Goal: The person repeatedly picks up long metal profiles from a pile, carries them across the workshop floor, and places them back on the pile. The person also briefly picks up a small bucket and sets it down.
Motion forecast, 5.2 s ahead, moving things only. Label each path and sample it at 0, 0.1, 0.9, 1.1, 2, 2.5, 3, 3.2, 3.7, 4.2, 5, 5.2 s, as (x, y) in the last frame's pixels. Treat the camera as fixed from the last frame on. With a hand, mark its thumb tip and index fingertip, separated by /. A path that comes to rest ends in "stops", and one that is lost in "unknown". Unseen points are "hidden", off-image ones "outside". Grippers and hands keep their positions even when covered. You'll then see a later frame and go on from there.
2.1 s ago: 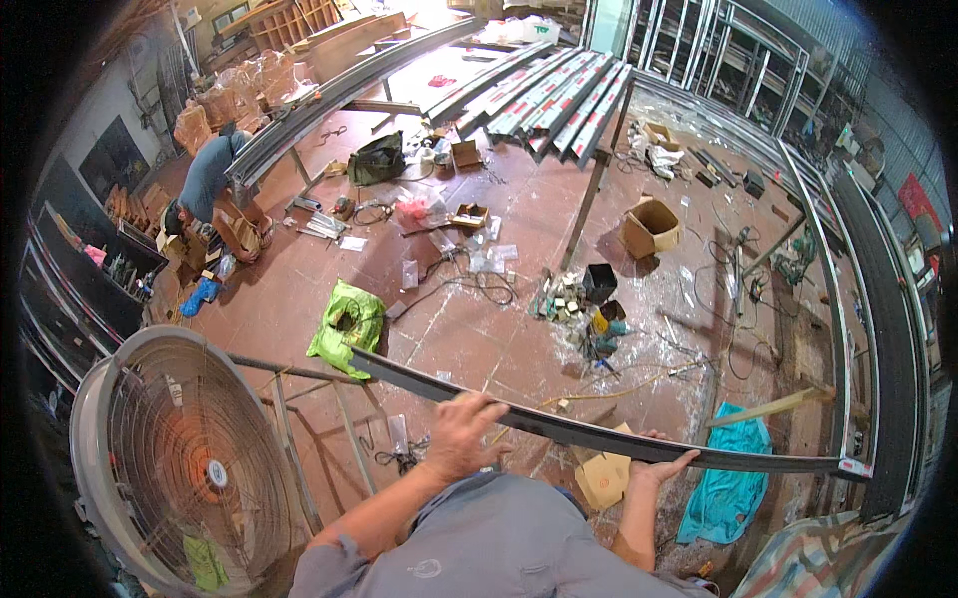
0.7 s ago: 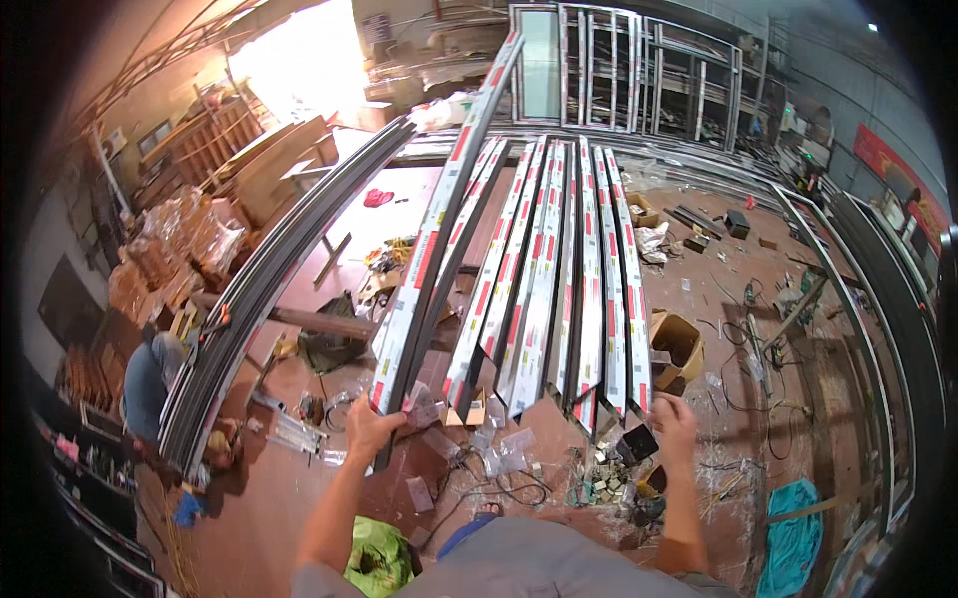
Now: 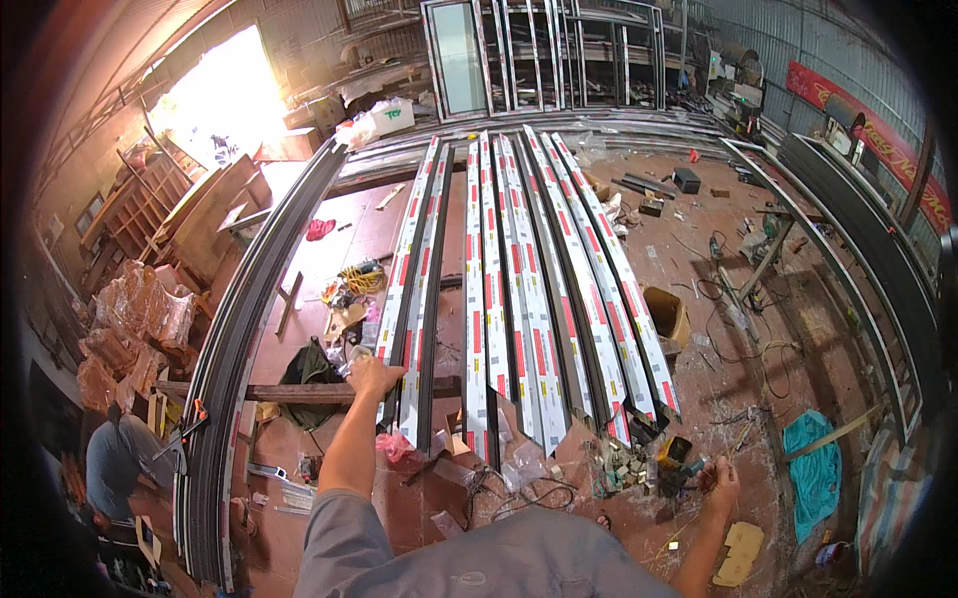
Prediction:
long dark metal profile with white and red film: (406, 254) (401, 257) (399, 279) (399, 279) (399, 279) (399, 279) (399, 279) (399, 279) (399, 279) (399, 279) hidden hidden
long dark metal profile with white and red film: (474, 280) (474, 280) (469, 295) (461, 303) (464, 291) (461, 290) (466, 310) (458, 330) (468, 392) (540, 321) (808, 457) (836, 460)
left hand: (398, 371)/(370, 358) (402, 368)/(370, 351) (473, 410)/(459, 390) (467, 397)/(445, 380) (502, 405)/(480, 405) (473, 409)/(451, 407) (461, 480)/(432, 469) (468, 545)/(433, 534) outside (448, 589)/(434, 578) (655, 551)/(666, 524) (681, 552)/(690, 533)
right hand: (724, 457)/(717, 462) (724, 457)/(717, 462) (733, 453)/(727, 458) (733, 454)/(726, 459) (737, 473)/(731, 477) (724, 463)/(718, 467) (712, 449)/(707, 453) (665, 420)/(660, 413) (463, 489)/(463, 504) (495, 485)/(485, 464) (759, 529)/(749, 516) (800, 535)/(796, 522)

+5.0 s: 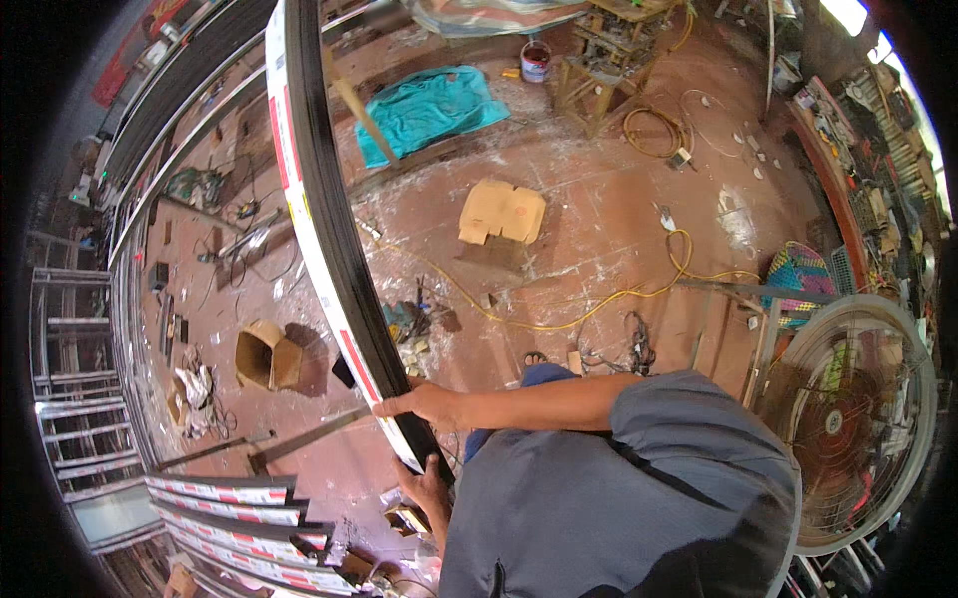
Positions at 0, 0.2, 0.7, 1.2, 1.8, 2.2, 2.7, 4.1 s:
long dark metal profile with white and red film: (325, 239) (338, 170) (485, 134) (579, 124) (618, 128) (628, 123) (631, 117) (636, 115)
left hand: (436, 463)/(405, 452) (439, 426)/(420, 407) (443, 338)/(424, 332) (542, 244)/(526, 258) (622, 212)/(608, 233) (641, 207)/(629, 233) (644, 189)/(631, 213) (652, 189)/(640, 213)
right hand: (372, 410)/(369, 396) (382, 329)/(377, 309) (487, 84)/(498, 79) (583, 68)/(594, 70) (607, 59)/(614, 63) (610, 58)/(617, 63) (610, 50)/(615, 54) (612, 49)/(618, 53)

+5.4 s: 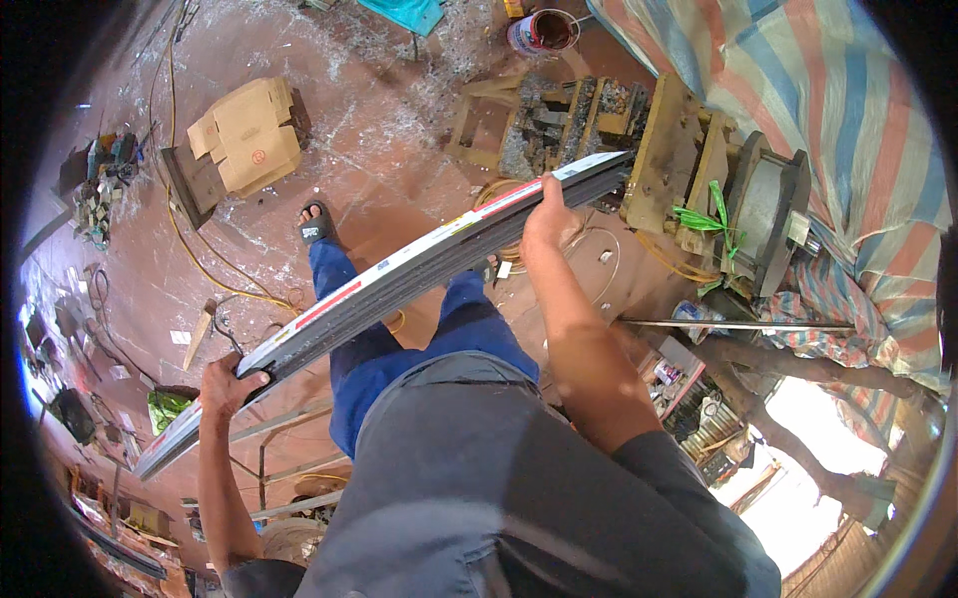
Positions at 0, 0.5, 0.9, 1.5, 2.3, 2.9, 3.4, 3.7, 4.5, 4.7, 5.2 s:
long dark metal profile with white and red film: (385, 283) (392, 278) (392, 279) (377, 292) (357, 303) (276, 297) hidden hidden (124, 431) (113, 435) (170, 485)
left hand: (268, 379)/(243, 370) (267, 377)/(243, 369) (267, 375)/(244, 366) (272, 378)/(248, 371) (274, 376)/(246, 373) (187, 404)/(179, 398) (161, 364)/(166, 312) (206, 423)/(211, 335) (129, 420)/(166, 299) (123, 420)/(162, 291) (163, 525)/(141, 410)
right hand: (549, 173)/(541, 183) (546, 171)/(541, 184) (546, 172)/(544, 184) (551, 175)/(549, 184) (554, 169)/(547, 185) (401, 215)/(393, 206) (432, 334)/(440, 307) (522, 357)/(512, 355) (536, 365)/(528, 367) (535, 367)/(527, 372) (530, 325)/(519, 320)

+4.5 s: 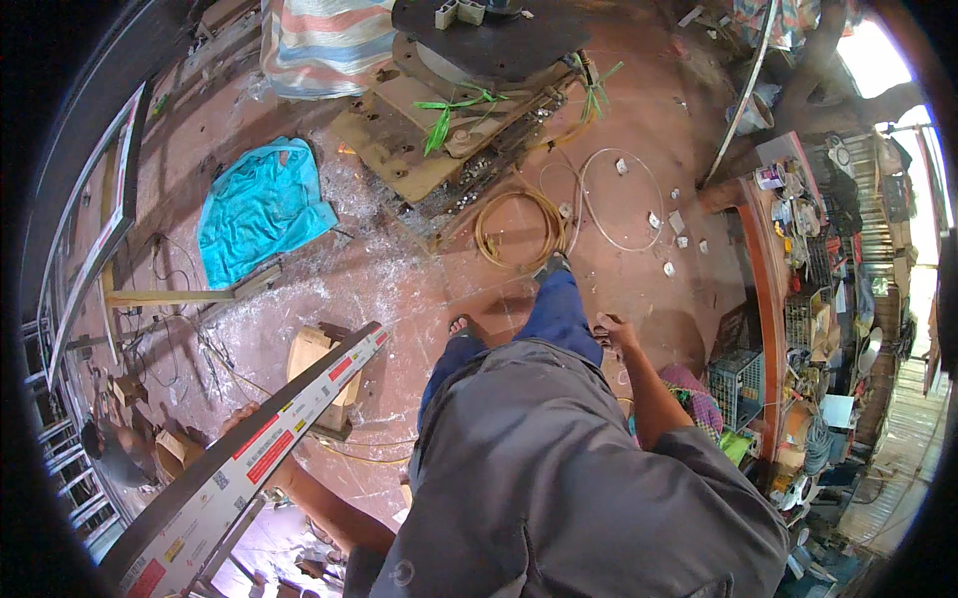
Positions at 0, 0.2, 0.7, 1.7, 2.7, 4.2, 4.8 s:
long dark metal profile with white and red film: (232, 471) (232, 478) (263, 501) (402, 458) (413, 413) (404, 418) (401, 425)
left hand: (233, 466)/(231, 421) (235, 472)/(233, 422) (263, 524)/(242, 466) outside/(389, 581) (413, 576)/(409, 537) (401, 570)/(396, 531) (400, 561)/(396, 522)
right hand: (597, 313)/(598, 320) (593, 317)/(595, 325) (534, 297)/(535, 301) (379, 320)/(400, 309) (390, 264)/(409, 262) (395, 245)/(407, 243) (393, 224)/(407, 228)

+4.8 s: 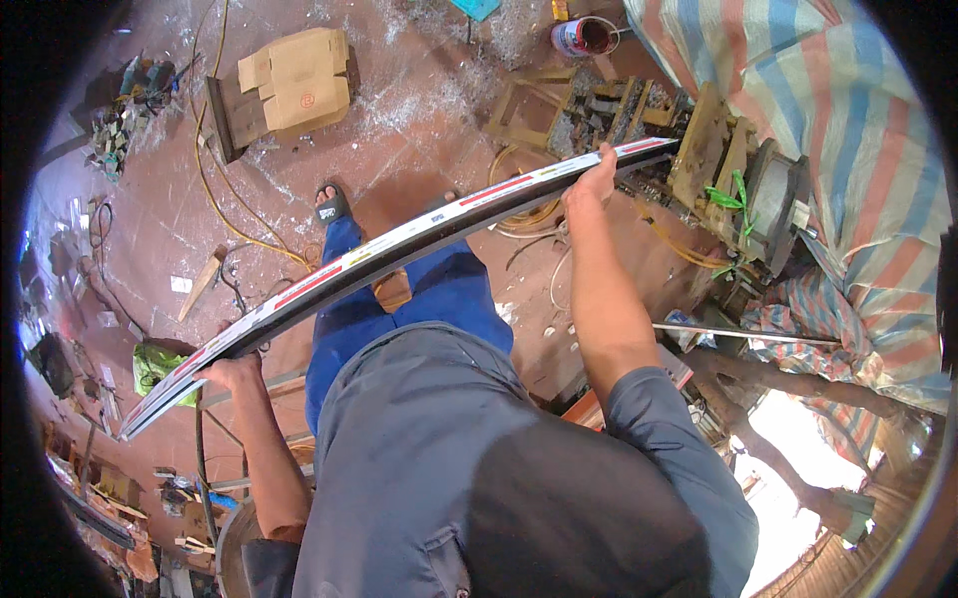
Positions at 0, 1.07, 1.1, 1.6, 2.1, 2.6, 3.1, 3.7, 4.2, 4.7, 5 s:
long dark metal profile with white and red film: (382, 257) (420, 238) (420, 236) (395, 243) (312, 277) (284, 282) (224, 315) (50, 334) hidden hidden hidden
left hand: (190, 380)/(216, 322) (188, 379)/(210, 324) (188, 379)/(210, 324) (193, 367)/(216, 316) (215, 352)/(227, 312) (194, 352)/(218, 310) (163, 372)/(169, 333) (82, 395)/(92, 361) (111, 447)/(100, 468) unknown
right hand: (606, 144)/(594, 151) (603, 149)/(584, 161) (603, 149)/(584, 161) (602, 144)/(582, 156) (597, 130)/(578, 151) (597, 118)/(582, 141) (531, 87)/(528, 98) unknown

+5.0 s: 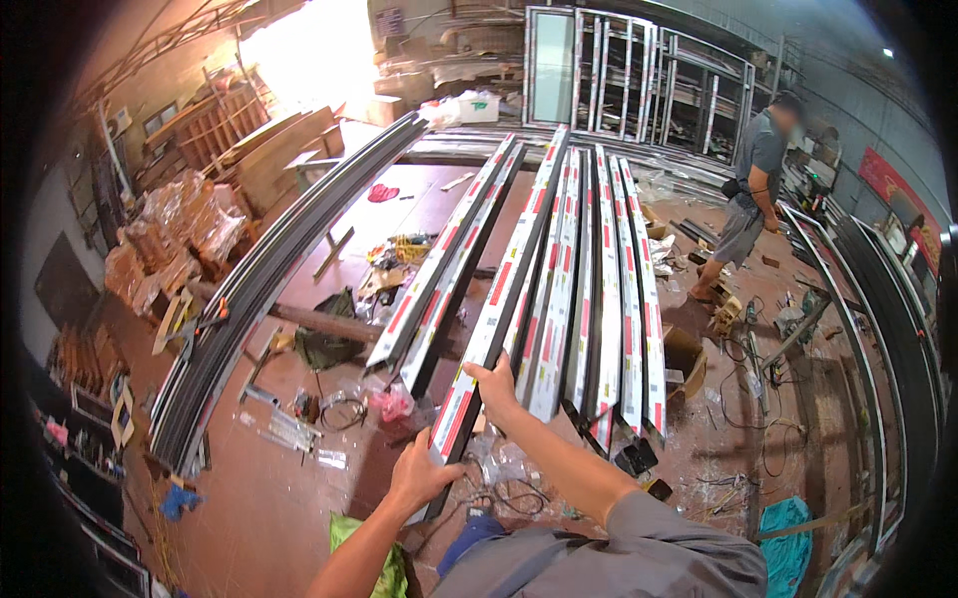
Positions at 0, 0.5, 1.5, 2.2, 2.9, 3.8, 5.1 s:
long dark metal profile with white and red film: (506, 284) (490, 250) hidden hidden hidden hidden hidden
left hand: (460, 470)/(428, 432) (483, 337)/(459, 323) (556, 533)/(564, 516) (686, 542)/(688, 535) outside outside outside
right hand: (465, 365)/(480, 352) (484, 303)/(492, 301) outside outside unknown

